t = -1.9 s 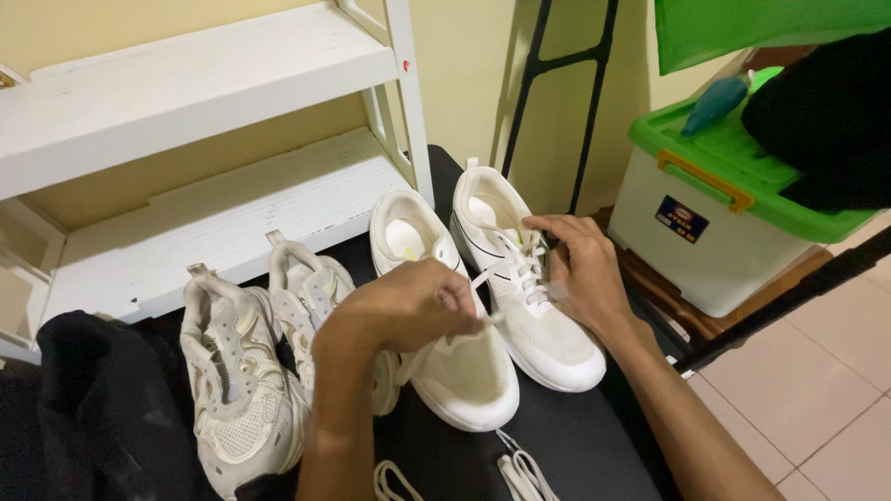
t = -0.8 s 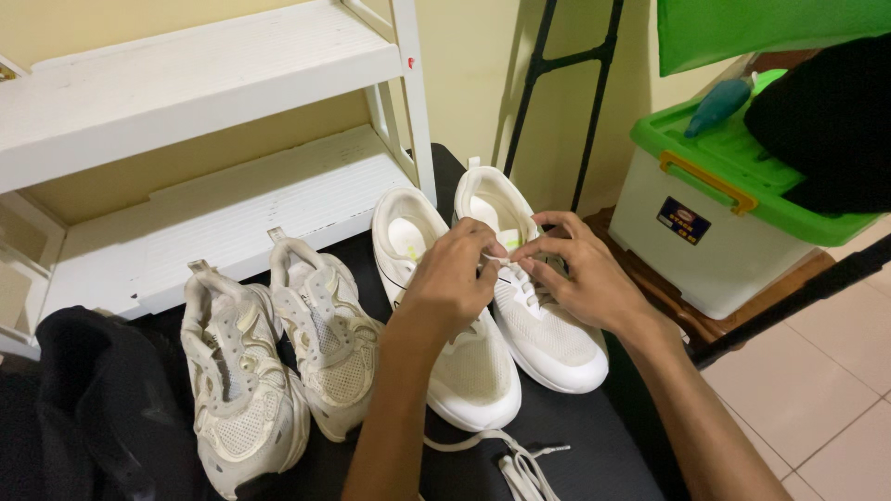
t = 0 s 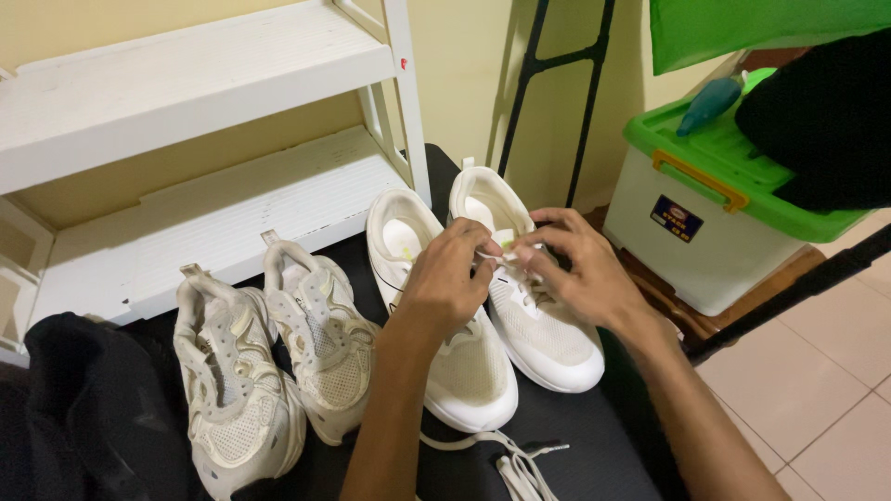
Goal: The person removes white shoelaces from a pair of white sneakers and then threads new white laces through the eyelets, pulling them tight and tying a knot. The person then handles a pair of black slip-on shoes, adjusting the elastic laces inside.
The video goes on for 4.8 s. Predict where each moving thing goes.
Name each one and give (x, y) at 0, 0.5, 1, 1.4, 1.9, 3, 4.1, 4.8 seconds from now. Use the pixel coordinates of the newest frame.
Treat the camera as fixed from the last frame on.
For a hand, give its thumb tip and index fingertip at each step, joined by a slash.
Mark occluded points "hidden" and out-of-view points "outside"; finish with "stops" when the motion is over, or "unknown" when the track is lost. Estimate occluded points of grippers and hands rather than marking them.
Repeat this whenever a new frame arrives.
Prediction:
white shoelace: (517, 274) (529, 264) (514, 274) (530, 262) (502, 278) (514, 276) (519, 279) (538, 279)
right hand: (527, 257)/(522, 249) (557, 220)/(539, 229) (515, 254)/(518, 247) (602, 202)/(596, 213) (515, 263)/(517, 252) (533, 248)/(537, 250) (541, 236)/(545, 240) (674, 196)/(646, 233)

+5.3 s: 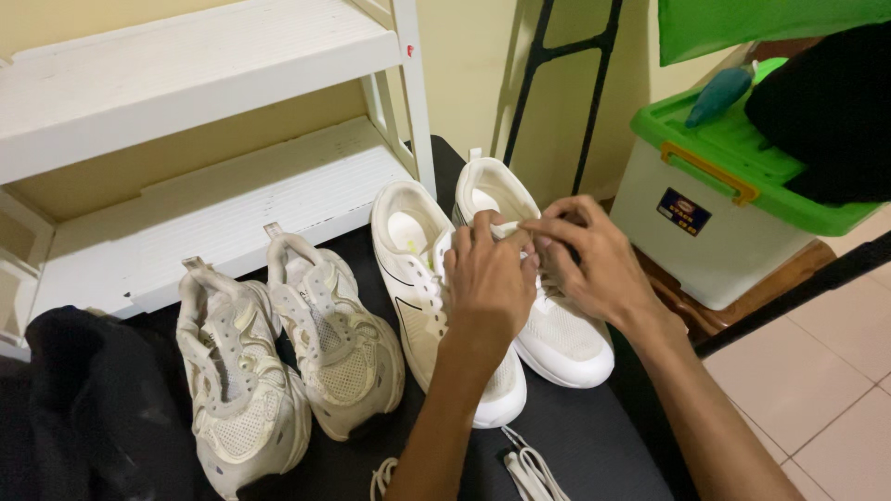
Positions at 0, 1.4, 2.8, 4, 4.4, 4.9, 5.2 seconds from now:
white shoelace: (546, 280) (552, 280) (542, 272) stops
left hand: (534, 264)/(530, 246) (550, 246)/(526, 224) (532, 252)/(508, 248) (498, 272)/(485, 289) (528, 239)/(493, 238) (509, 301)/(493, 314) (508, 292)/(484, 305)

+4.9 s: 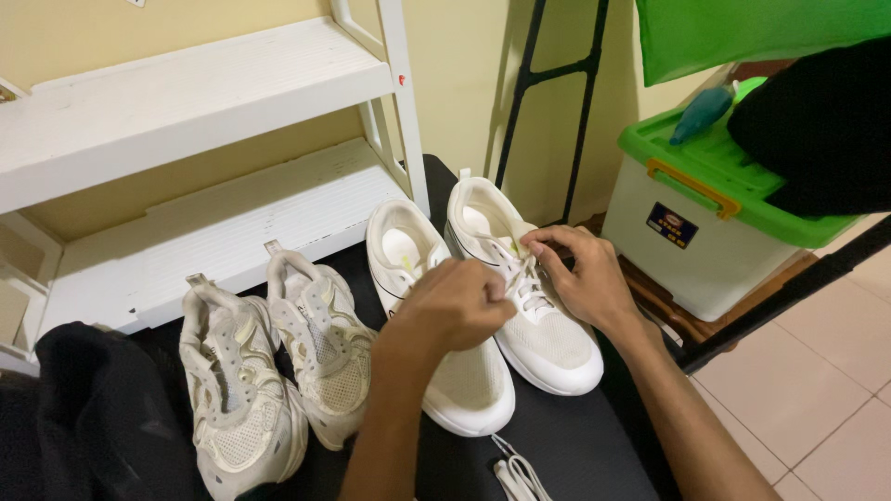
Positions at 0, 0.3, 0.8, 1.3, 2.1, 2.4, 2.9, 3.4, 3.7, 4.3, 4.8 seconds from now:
left hand: (497, 314)/(482, 327) (495, 305)/(473, 318) (523, 271)/(505, 268) (493, 340)/(472, 347) (526, 279)/(508, 283) (516, 315)/(491, 329) (491, 269)/(507, 213) (486, 274)/(492, 276) (486, 273)/(491, 274) stops
right hand: (533, 247)/(528, 239) (534, 250)/(527, 239) (535, 249)/(530, 240) (536, 252)/(528, 244) (537, 247)/(530, 237) (537, 248)/(530, 238) (533, 258)/(523, 250) (521, 289)/(523, 284) (527, 287)/(528, 288) (544, 262)/(530, 269) (539, 274)/(536, 282)

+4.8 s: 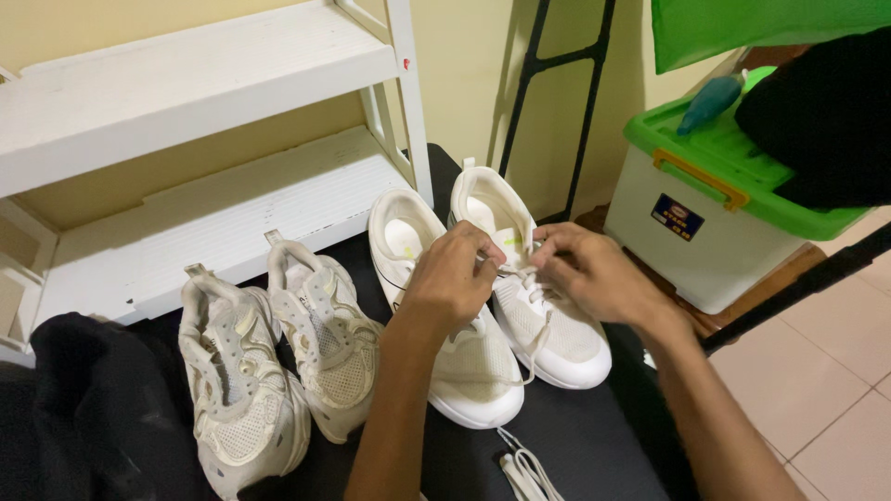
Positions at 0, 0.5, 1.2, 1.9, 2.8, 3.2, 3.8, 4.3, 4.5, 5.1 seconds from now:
white shoelace: (530, 284) (531, 284) (536, 272) (526, 286) (512, 282) (523, 274) (531, 273) (511, 277) (512, 276) (530, 269)
right hand: (544, 264)/(540, 272) (540, 253)/(532, 244) (565, 222)/(556, 243) (525, 263)/(528, 259) (519, 268)/(522, 261) (546, 233)/(547, 240) (584, 201)/(580, 208) (517, 268)/(527, 264) (520, 257)/(528, 260) (591, 204)/(593, 209)

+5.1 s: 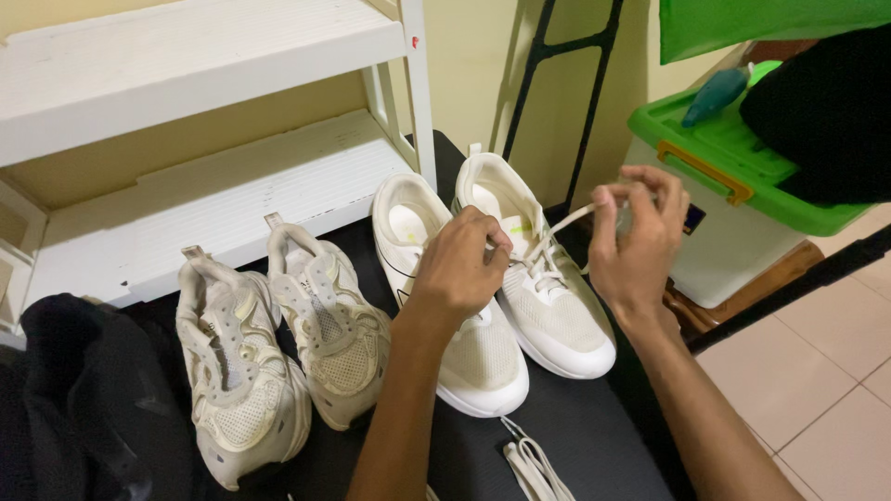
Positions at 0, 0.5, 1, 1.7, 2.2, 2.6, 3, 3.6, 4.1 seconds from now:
white shoelace: (540, 259) (531, 268) (537, 267) (560, 265) (565, 267) (560, 273) (553, 266) (560, 273) (560, 267)
left hand: (501, 250)/(499, 256) (508, 246)/(505, 247) (507, 246)/(505, 251) (511, 244)/(510, 248) (554, 264)/(539, 251) (550, 259)/(540, 252) (536, 280)/(536, 276) (557, 259)/(544, 234) (543, 278)/(536, 272)
right hand: (604, 194)/(606, 199) (530, 257)/(531, 251) (551, 228)/(560, 230) (645, 183)/(633, 207) (572, 216)/(579, 249) (552, 232)/(559, 231) (557, 229)/(560, 228) stops

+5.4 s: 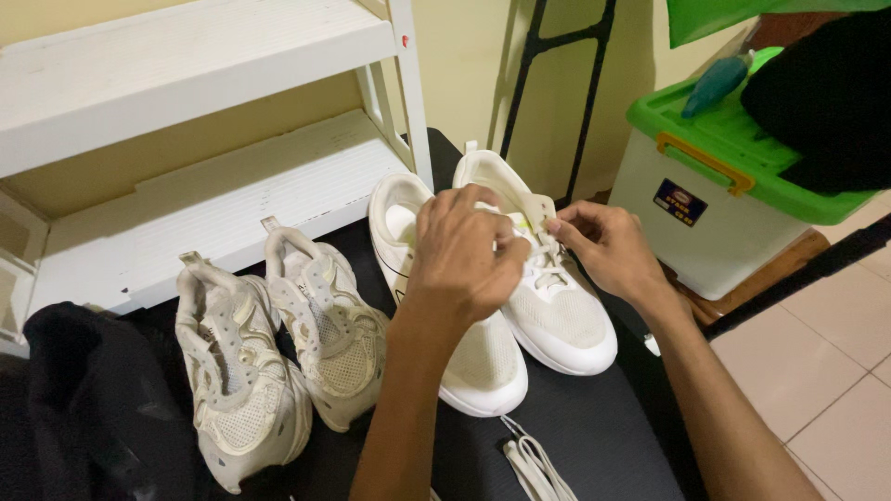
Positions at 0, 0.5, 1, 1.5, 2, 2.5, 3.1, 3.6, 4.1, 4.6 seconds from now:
left hand: (516, 250)/(506, 263) (552, 261)/(542, 226) (532, 284)/(518, 285) (557, 260)/(533, 236) (544, 267)/(533, 266) (535, 266)/(505, 282) (553, 252)/(542, 247) (523, 306)/(494, 314) (541, 264)/(519, 270) (536, 279)/(499, 275)

